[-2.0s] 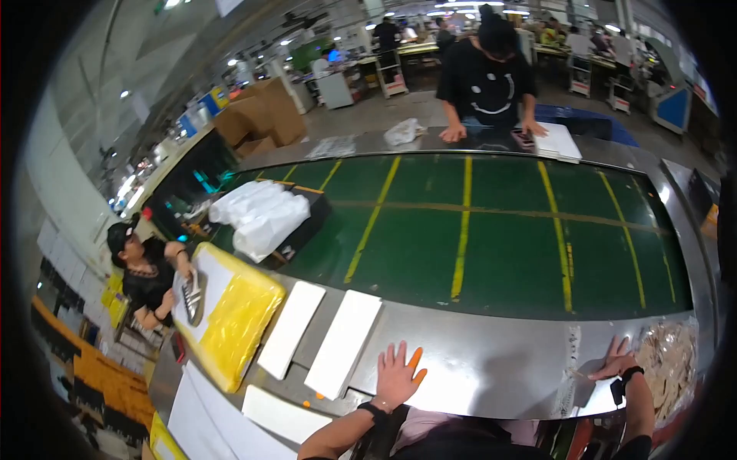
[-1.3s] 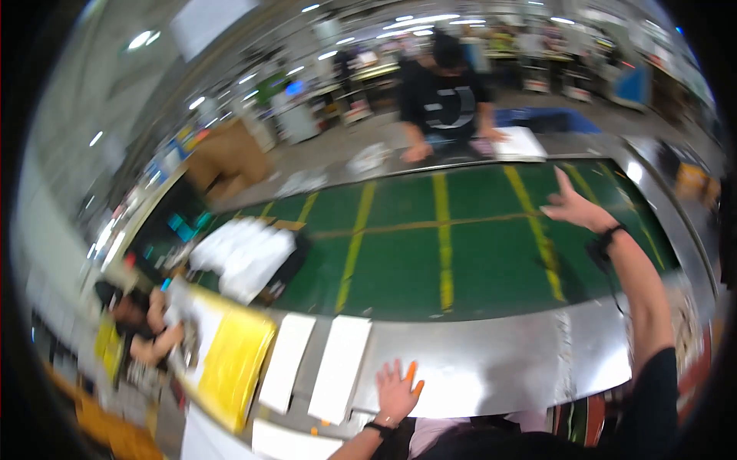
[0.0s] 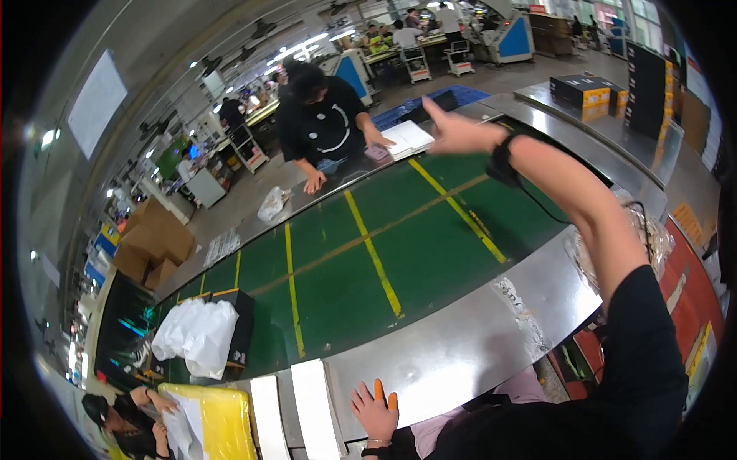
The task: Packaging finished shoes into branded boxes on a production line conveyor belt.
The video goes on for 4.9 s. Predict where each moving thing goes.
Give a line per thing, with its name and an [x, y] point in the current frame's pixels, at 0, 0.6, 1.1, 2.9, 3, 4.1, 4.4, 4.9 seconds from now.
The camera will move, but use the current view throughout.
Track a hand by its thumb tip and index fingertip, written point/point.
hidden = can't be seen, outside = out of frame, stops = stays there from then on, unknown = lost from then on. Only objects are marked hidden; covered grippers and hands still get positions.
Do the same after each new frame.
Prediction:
black and orange Gola shoebox: [234, 333] [234, 333] [234, 333] [234, 333] [234, 333] [239, 324] [241, 322] [265, 319]
shoe wrapped in white tissue: [198, 336] [198, 336] [198, 336] [198, 336] [198, 336] [206, 328] [209, 326] [227, 319]
shoe wrapped in white tissue: [215, 339] [215, 339] [215, 339] [215, 339] [215, 339] [224, 329] [227, 328] [251, 311]
left hand: [393, 397]/[378, 388] [394, 393]/[379, 380] [395, 389]/[378, 376] [223, 377]/[234, 377] [222, 376]/[233, 376] [214, 368]/[219, 359] [210, 369]/[218, 356] [244, 347]/[250, 334]
right hand: [436, 154]/[433, 106] [548, 336]/[521, 284] unknown

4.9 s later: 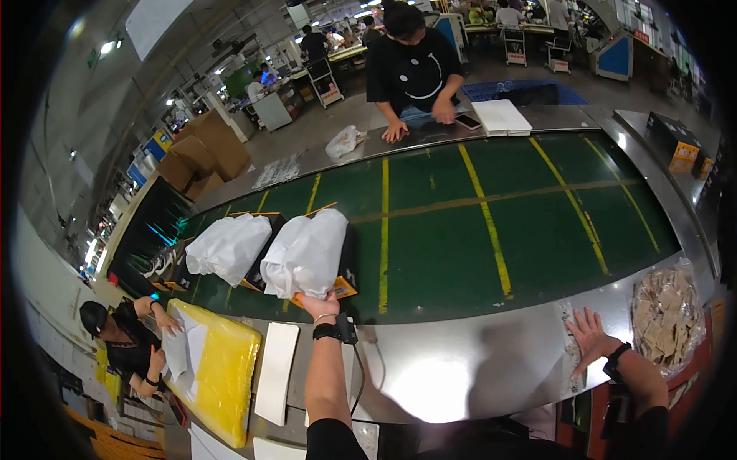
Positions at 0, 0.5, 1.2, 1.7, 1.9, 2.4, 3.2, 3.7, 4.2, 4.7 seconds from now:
black and orange Gola shoebox: [332, 264] [447, 316] [445, 343] [456, 336] [456, 335] [448, 351] [498, 308] [482, 263] [509, 283] [450, 330]
shoe wrapped in white tissue: [288, 255] [410, 291] [490, 339] [581, 336] [581, 336] [581, 336] [581, 336] [581, 336] [581, 336] [571, 333]
shoe wrapped in white tissue: [320, 253] [467, 316] [541, 366] [618, 341] [642, 384] stops
left hand: [291, 289]/[301, 276] [399, 336]/[418, 321] [489, 344]/[475, 321] [503, 349]/[496, 320] [411, 330]/[408, 318] [380, 341]/[387, 325] [393, 291]/[394, 293] [404, 284]/[399, 269] [432, 368]/[456, 370] [414, 402]/[436, 410]
right hand: [573, 379]/[570, 323] [520, 298]/[532, 269] [555, 345]/[530, 336] [623, 342]/[629, 319] [540, 386]/[558, 347] [504, 402]/[501, 361] [631, 294]/[621, 288] [572, 312]/[573, 287] [565, 255]/[560, 226] [569, 342]/[592, 299]

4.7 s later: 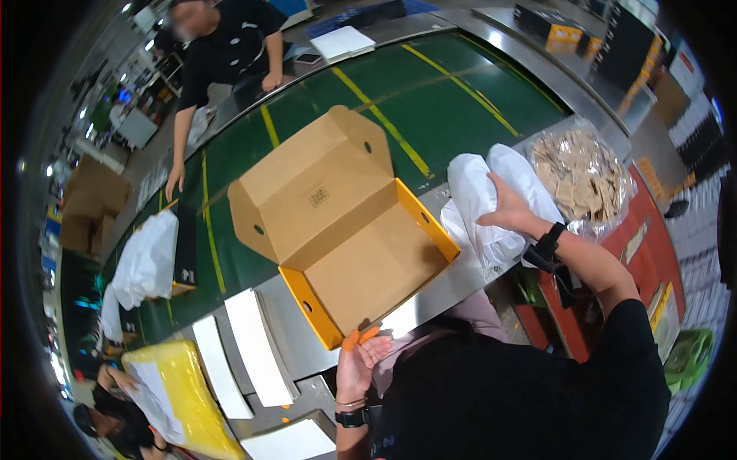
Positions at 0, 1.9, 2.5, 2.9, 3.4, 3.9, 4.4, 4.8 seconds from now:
black and orange Gola shoebox: [351, 247] [369, 225] stops
shoe wrapped in white tissue: [478, 210] [399, 280] [408, 281] [407, 286] [407, 293] stops
shoe wrapped in white tissue: [524, 190] [524, 190] [520, 201] [397, 169] [364, 251] [372, 249] [377, 248] [372, 243]
left hand: [350, 331]/[377, 331] [344, 307]/[351, 300] [357, 293]/[350, 289] [436, 258]/[361, 171] [345, 298]/[359, 244] [331, 305]/[333, 261] [346, 275]/[338, 266] [353, 278]/[338, 267]
right hand: [481, 220]/[490, 174] [430, 307]/[390, 294] [516, 203]/[527, 173] [429, 209]/[429, 130] [398, 316]/[380, 290] [549, 199]/[553, 182] [595, 189]/[595, 181] [573, 156]/[577, 140]

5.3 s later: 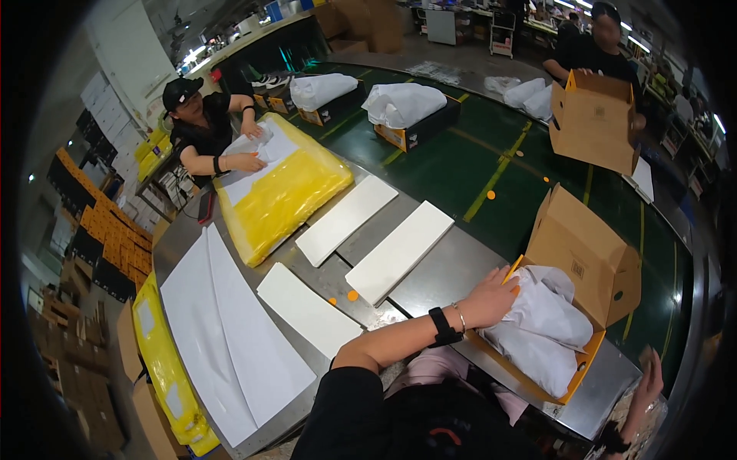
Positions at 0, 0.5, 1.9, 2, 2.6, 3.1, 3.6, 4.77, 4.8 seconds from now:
black and orange Gola shoebox: [561, 301] [558, 307] [550, 345] [548, 345] [533, 334] [535, 334] [531, 338] [554, 325] [554, 325]
left hand: [506, 307]/[510, 295] [498, 306]/[498, 286] [469, 285]/[472, 267] [484, 264]/[487, 248] [503, 311]/[511, 299] [523, 316]/[533, 289] [482, 302]/[484, 299] [501, 282]/[500, 271] [500, 283]/[499, 271]
right hand: [650, 367]/[653, 354] [634, 319]/[643, 307] [621, 387]/[636, 367] [619, 377]/[636, 355] [561, 368]/[577, 339] [552, 362]/[569, 333] [568, 385]/[563, 374] [624, 362]/[630, 347] [627, 361]/[631, 344]

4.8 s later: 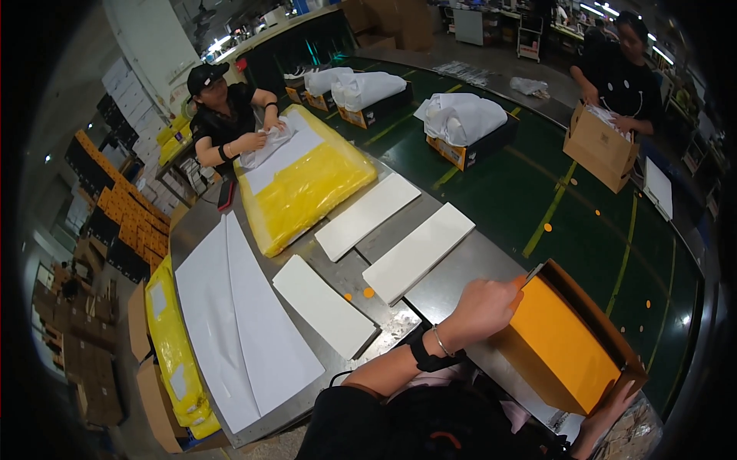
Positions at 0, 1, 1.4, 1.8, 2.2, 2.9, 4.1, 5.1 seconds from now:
black and orange Gola shoebox: [567, 339] [567, 341] [557, 342] [555, 354] [524, 332] hidden hidden hidden
black and orange Gola shoebox: [474, 141] [474, 141] [474, 141] [474, 141] [474, 141] [474, 141] [505, 154] [564, 304]
shoe wrapped in white tissue: [451, 113] [451, 113] [451, 113] [451, 113] [451, 113] [451, 113] [476, 123] [508, 284]
shoe wrapped in white tissue: [472, 123] [472, 123] [472, 123] [472, 123] [472, 123] [472, 123] [504, 140] [539, 326]
left hand: [518, 294]/[518, 281] [518, 294]/[519, 276] [513, 304]/[515, 278] [534, 300]/[544, 277] [498, 306]/[506, 302] [497, 232]/[494, 212] [465, 140]/[482, 144] [436, 258]/[444, 255]
right hand: [633, 382]/[639, 365] [644, 380]/[644, 358] [639, 391]/[639, 369] [602, 402]/[597, 402] [554, 393]/[585, 355] unknown

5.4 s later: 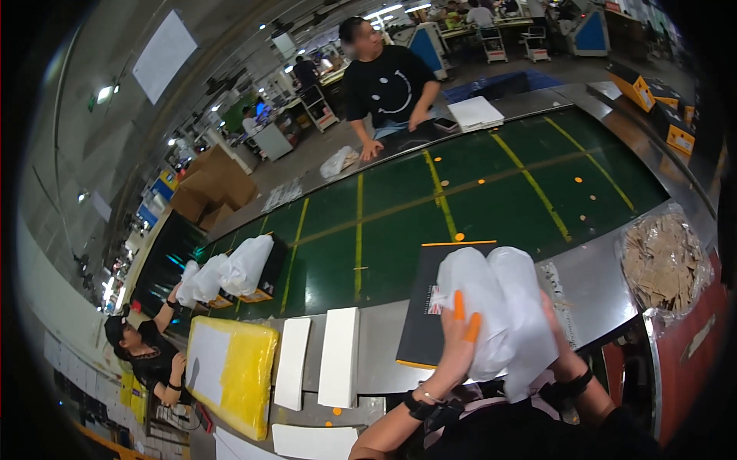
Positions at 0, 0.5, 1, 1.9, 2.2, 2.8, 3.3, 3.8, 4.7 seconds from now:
black and orange Gola shoebox: [438, 308] [438, 308] [444, 316] [452, 331] [415, 291] [423, 242] [408, 262] [392, 318] [392, 318]
shoe wrapped in white tissue: [473, 308] [559, 284] [442, 379] [442, 379] [442, 379] [442, 379] [442, 379] [530, 297] [436, 360]
shoe wrapped in white tissue: [521, 313] [598, 279] [579, 294] stops
left hand: [477, 317]/[459, 294] [440, 308]/[424, 287] [426, 373]/[404, 340] [419, 300]/[399, 287] [377, 287]/[380, 286] [401, 277]/[376, 264] [457, 340]/[472, 335] [434, 383]/[453, 383] [449, 395]/[459, 386]
right hand: [538, 304]/[529, 289] [577, 324]/[587, 288] [486, 368]/[485, 329] [603, 219]/[570, 191] [604, 210]/[572, 188] [569, 251]/[569, 194] [505, 207]/[494, 177] [574, 311]/[571, 265] [475, 352]/[450, 333]

